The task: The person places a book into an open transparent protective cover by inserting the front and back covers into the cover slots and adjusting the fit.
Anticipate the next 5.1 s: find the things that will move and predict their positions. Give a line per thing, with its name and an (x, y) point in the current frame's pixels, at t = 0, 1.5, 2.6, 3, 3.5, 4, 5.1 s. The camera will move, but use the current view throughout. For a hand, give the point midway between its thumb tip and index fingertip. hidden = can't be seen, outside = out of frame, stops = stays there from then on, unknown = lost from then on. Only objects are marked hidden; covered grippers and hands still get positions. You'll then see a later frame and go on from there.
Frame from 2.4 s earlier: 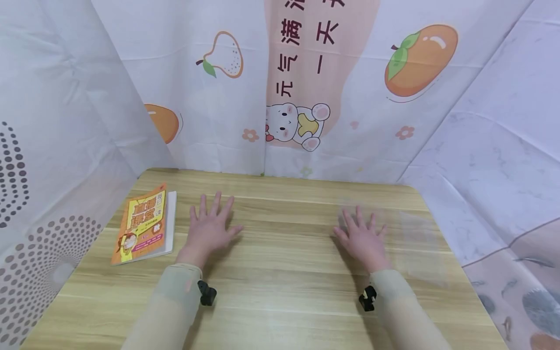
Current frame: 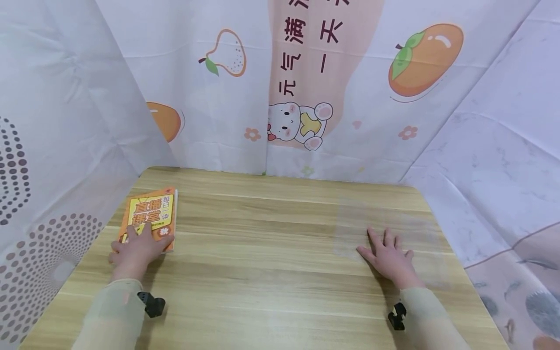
orange and yellow paperback book: (147, 220) (149, 221) (154, 214) (160, 207) (175, 196) (184, 194) (202, 189)
transparent plastic book cover: (391, 245) (391, 245) (391, 245) (391, 245) (391, 245) (383, 244) (375, 245)
left hand: (161, 229) (154, 232) (131, 226) (137, 211) (154, 200) (163, 197) (179, 190)

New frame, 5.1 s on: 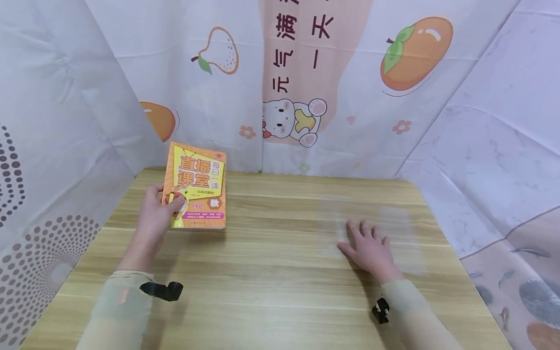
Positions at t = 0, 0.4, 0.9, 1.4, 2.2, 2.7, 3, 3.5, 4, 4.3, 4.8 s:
orange and yellow paperback book: (197, 188) (203, 185) (211, 185) (219, 186) (230, 188) (233, 188) (237, 188) (242, 189) stops
transparent plastic book cover: (370, 238) (365, 237) (358, 236) (349, 236) (339, 236) (334, 235) (330, 237) (325, 238) (321, 239) (318, 239) (316, 240)
left hand: (175, 189) (181, 186) (190, 186) (201, 187) (212, 189) (217, 189) (219, 189) (225, 189) stops

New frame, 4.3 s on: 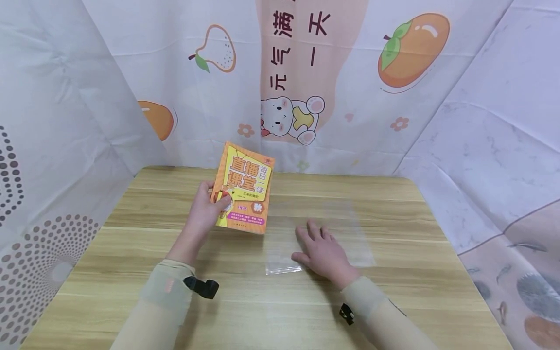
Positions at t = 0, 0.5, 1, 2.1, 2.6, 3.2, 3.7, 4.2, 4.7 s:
orange and yellow paperback book: (244, 189) (244, 190) (241, 191) (246, 197) (257, 200) (272, 205) (282, 208) (290, 214) (296, 218)
transparent plastic book cover: (317, 236) (315, 237) (312, 238) (295, 240) (286, 242) (281, 242) stops
left hand: (228, 188) (226, 189) (223, 190) (229, 197) (241, 201) (257, 205) (266, 209) (276, 213) (283, 218)
right hand: (300, 243) (305, 239) (332, 229) (331, 243) (324, 245) (325, 238) (338, 236) (345, 239) (347, 240)

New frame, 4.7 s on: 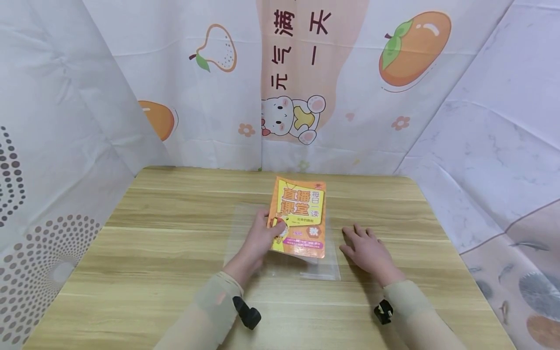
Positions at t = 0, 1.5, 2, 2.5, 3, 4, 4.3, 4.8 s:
orange and yellow paperback book: (297, 218) (302, 231) (301, 236) stops
left hand: (284, 218) (288, 236) (285, 246) (272, 247) (263, 252) unknown

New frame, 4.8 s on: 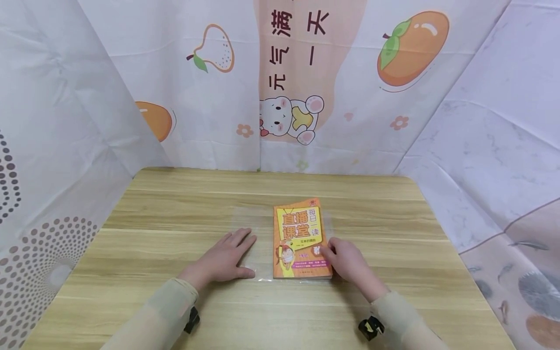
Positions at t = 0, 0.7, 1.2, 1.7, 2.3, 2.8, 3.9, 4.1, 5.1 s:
orange and yellow paperback book: (301, 239) (295, 240) (293, 242) (289, 244) stops
right hand: (330, 254) (321, 248) (316, 246) (314, 247) (310, 246) (310, 244) (302, 238) (303, 236) (306, 231)

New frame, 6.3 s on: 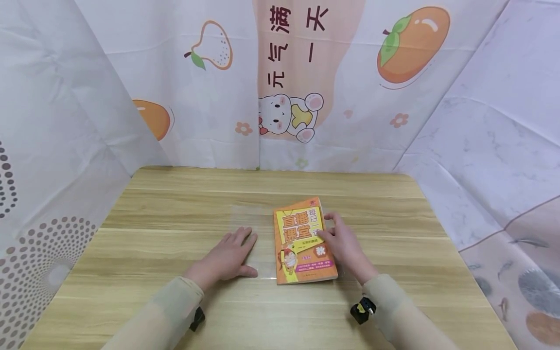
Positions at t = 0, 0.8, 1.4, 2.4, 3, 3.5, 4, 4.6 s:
transparent plastic book cover: (278, 243) (271, 248) (270, 252) stops
right hand: (326, 225) (335, 227) (334, 228) (331, 233) (330, 225) (323, 218) (309, 215) (294, 219)

